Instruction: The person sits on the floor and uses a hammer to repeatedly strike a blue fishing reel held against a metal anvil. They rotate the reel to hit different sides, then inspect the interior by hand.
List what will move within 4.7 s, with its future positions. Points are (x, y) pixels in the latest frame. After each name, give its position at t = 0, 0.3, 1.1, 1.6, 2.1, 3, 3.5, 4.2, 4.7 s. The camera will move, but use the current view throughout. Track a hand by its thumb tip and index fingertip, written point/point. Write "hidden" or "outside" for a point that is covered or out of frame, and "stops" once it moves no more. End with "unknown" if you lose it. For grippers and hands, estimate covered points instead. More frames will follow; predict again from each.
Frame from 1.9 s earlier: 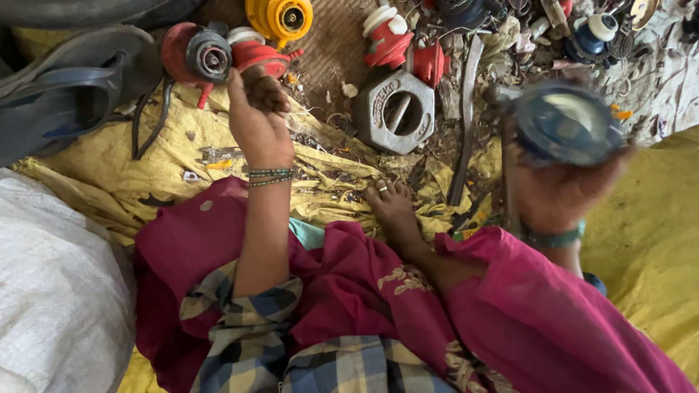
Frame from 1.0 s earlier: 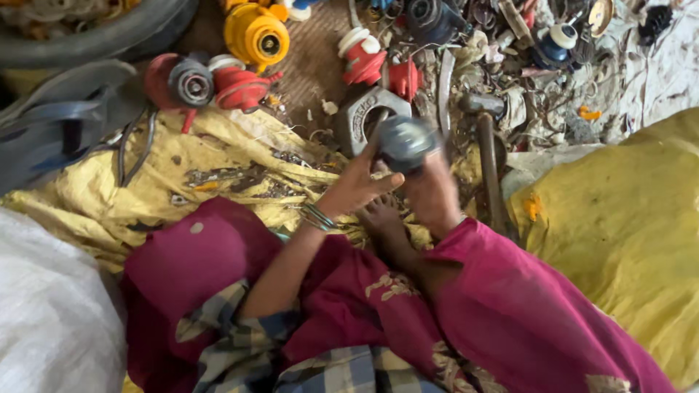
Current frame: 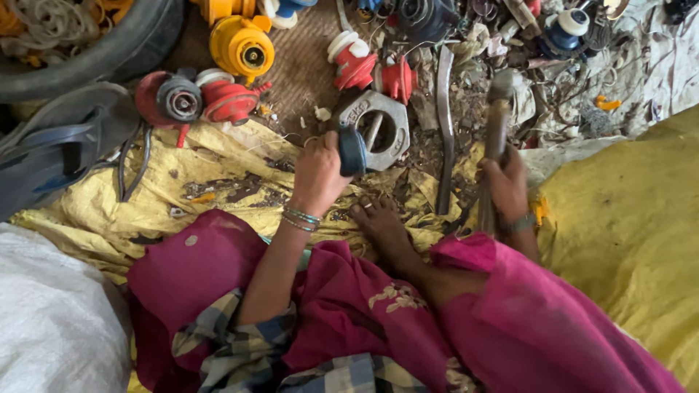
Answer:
blue round metal regulator body (reel): (349, 152) (354, 142) (362, 125) (359, 125) (358, 129) (354, 137) (351, 137) (335, 146) (329, 139)
hammer with wooden handle: (499, 115) (544, 126) (423, 153) (404, 146) (402, 138) (524, 163) (501, 140) (488, 133) (472, 145)
left hand: (351, 172)/(336, 141) (360, 165)/(335, 141) (363, 141)/(343, 126) (362, 142)/(339, 127) (361, 147)/(340, 130) (333, 145)/(330, 134) (331, 142)/(329, 133) (347, 160)/(329, 125) (351, 152)/(329, 118)
right hand: (360, 223)/(354, 205) (362, 225)/(355, 204) (398, 183)/(408, 163) (415, 167)/(422, 151) (413, 181)/(419, 153) (361, 222)/(352, 201) (356, 229)/(350, 202) (472, 165)/(477, 143) (393, 198)/(397, 183)

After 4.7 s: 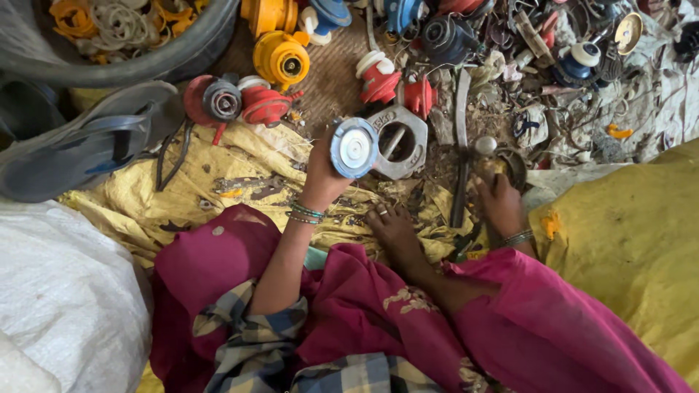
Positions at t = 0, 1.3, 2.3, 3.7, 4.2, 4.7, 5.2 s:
blue round metal regulator body (reel): (353, 148) (357, 174) (380, 179) (388, 184) stops
hammer with wooden handle: (488, 162) (468, 175) (483, 188) stops
silver disc with black rubber diaphragm: (355, 147) (360, 169) (383, 178) (397, 182) (404, 181) stops
left hand: (372, 162)/(355, 129) (370, 200)/(364, 173) (390, 197)/(388, 163) (395, 213)/(394, 186) (404, 217)/(402, 201) (403, 220)/(404, 197) (402, 219)/(403, 195)
right hand: (409, 210)/(413, 195) (452, 197)/(476, 172) (404, 212)/(397, 198) (405, 209)/(407, 195) (417, 198)/(421, 188) (411, 212)/(414, 194) (412, 212)/(410, 199)

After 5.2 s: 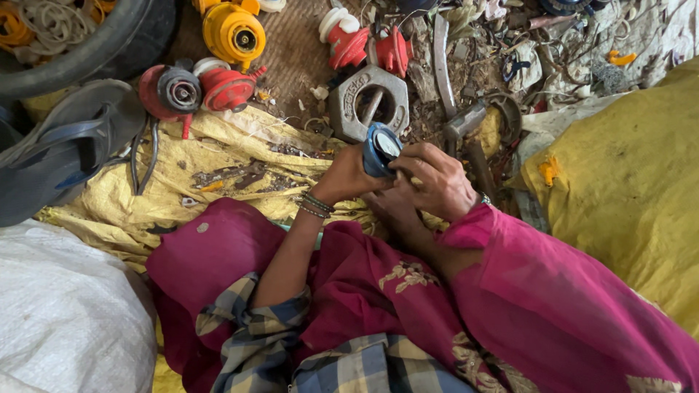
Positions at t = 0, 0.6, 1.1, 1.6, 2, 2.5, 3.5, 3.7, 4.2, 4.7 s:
blue round metal regulator body (reel): (379, 151) (375, 148) (385, 178) (393, 172) (373, 155) (362, 162) (375, 147) (377, 150) (365, 151) (384, 159)
silver disc with black rubber diaphragm: (387, 144) (383, 142) (399, 176) (401, 171) (378, 155) (374, 165) (395, 150) hidden hidden hidden
left hand: (394, 185)/(391, 160) (391, 179)/(380, 150) (390, 206)/(388, 174) (391, 196)/(398, 154) (358, 134)/(372, 137) (345, 134)/(359, 132) (392, 144)/(374, 117) (395, 149)/(378, 116) (368, 138)/(370, 118) (388, 129)/(387, 126)
right hand: (401, 176)/(395, 162) (409, 169)/(408, 162) (405, 211)/(418, 200) (408, 197)/(414, 190) (369, 191)/(390, 185) (369, 198)/(377, 194) (400, 151)/(405, 141) (404, 154)/(407, 145) (377, 172)/(393, 166) (394, 152)/(402, 150)

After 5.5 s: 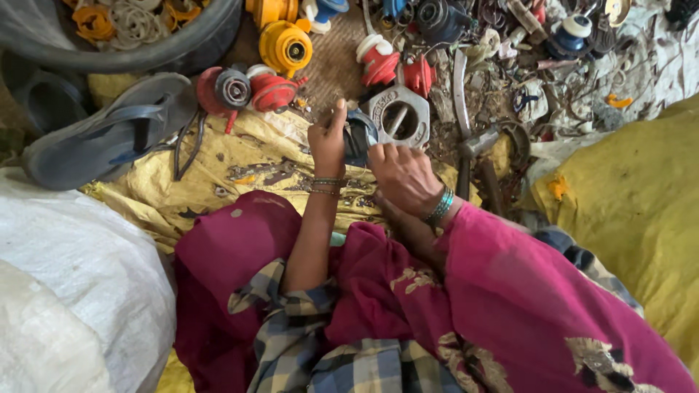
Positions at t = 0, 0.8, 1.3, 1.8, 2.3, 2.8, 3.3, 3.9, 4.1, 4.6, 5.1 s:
blue round metal regulator body (reel): (356, 138) (379, 147) (381, 140) (381, 135) (368, 126) (355, 135) (376, 139) (387, 140) (381, 134) (362, 135) (324, 122)
silver disc with black rubber diaphragm: (370, 140) (400, 167) (399, 165) (400, 165) (386, 151) (375, 163) (403, 172) (406, 165) (395, 157) (381, 142) (393, 203)
left hand: (340, 102)/(351, 109) (400, 140)/(391, 131) (404, 138)/(392, 121) (402, 131)/(389, 115) (385, 115)/(366, 100) (354, 108)/(353, 110) (394, 130)/(383, 119) (408, 141)/(392, 113) (397, 126)/(386, 103) (372, 111)/(364, 106) (309, 95)/(307, 96)
right hand: (381, 165)/(381, 158) (394, 155)/(411, 149) (404, 147)/(414, 146) (404, 147)/(414, 148) (393, 146)/(399, 143) (380, 175)/(387, 163) (401, 159)/(408, 155) (404, 151)/(417, 151) (399, 147)/(408, 145) (382, 177)/(385, 161) (400, 197)/(389, 187)

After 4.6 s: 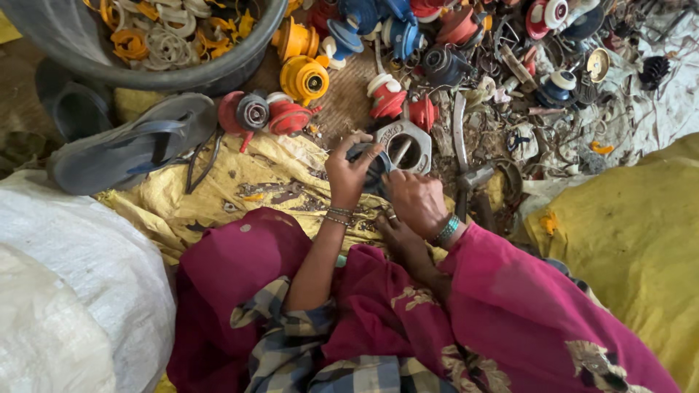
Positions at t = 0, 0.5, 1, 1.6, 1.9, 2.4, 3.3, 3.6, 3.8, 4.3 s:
blue round metal regulator body (reel): (366, 163) (330, 148) (337, 149) (396, 185) (433, 158) (393, 188) (420, 179) (447, 180) (448, 164) (426, 180)
silver disc with black rubber diaphragm: (384, 170) (390, 230) hidden hidden hidden hidden hidden hidden hidden hidden
left hand: (377, 141)/(369, 136) (318, 122)/(316, 124) (327, 124)/(324, 124) (368, 151)/(381, 154) (369, 156)/(382, 155) (359, 154)/(394, 155) (399, 177)/(414, 188) (387, 164)/(397, 188) (354, 152)/(368, 158) (358, 152)/(368, 154)
right hand: (383, 203)/(387, 188) (397, 224)/(387, 214) (412, 32)/(426, 4) (404, 177)/(396, 171) (432, 171)/(443, 143) (428, 197)/(443, 164) (447, 174)/(424, 166) (466, 160)/(433, 156) (450, 165)/(465, 133) (416, 190)/(420, 164)

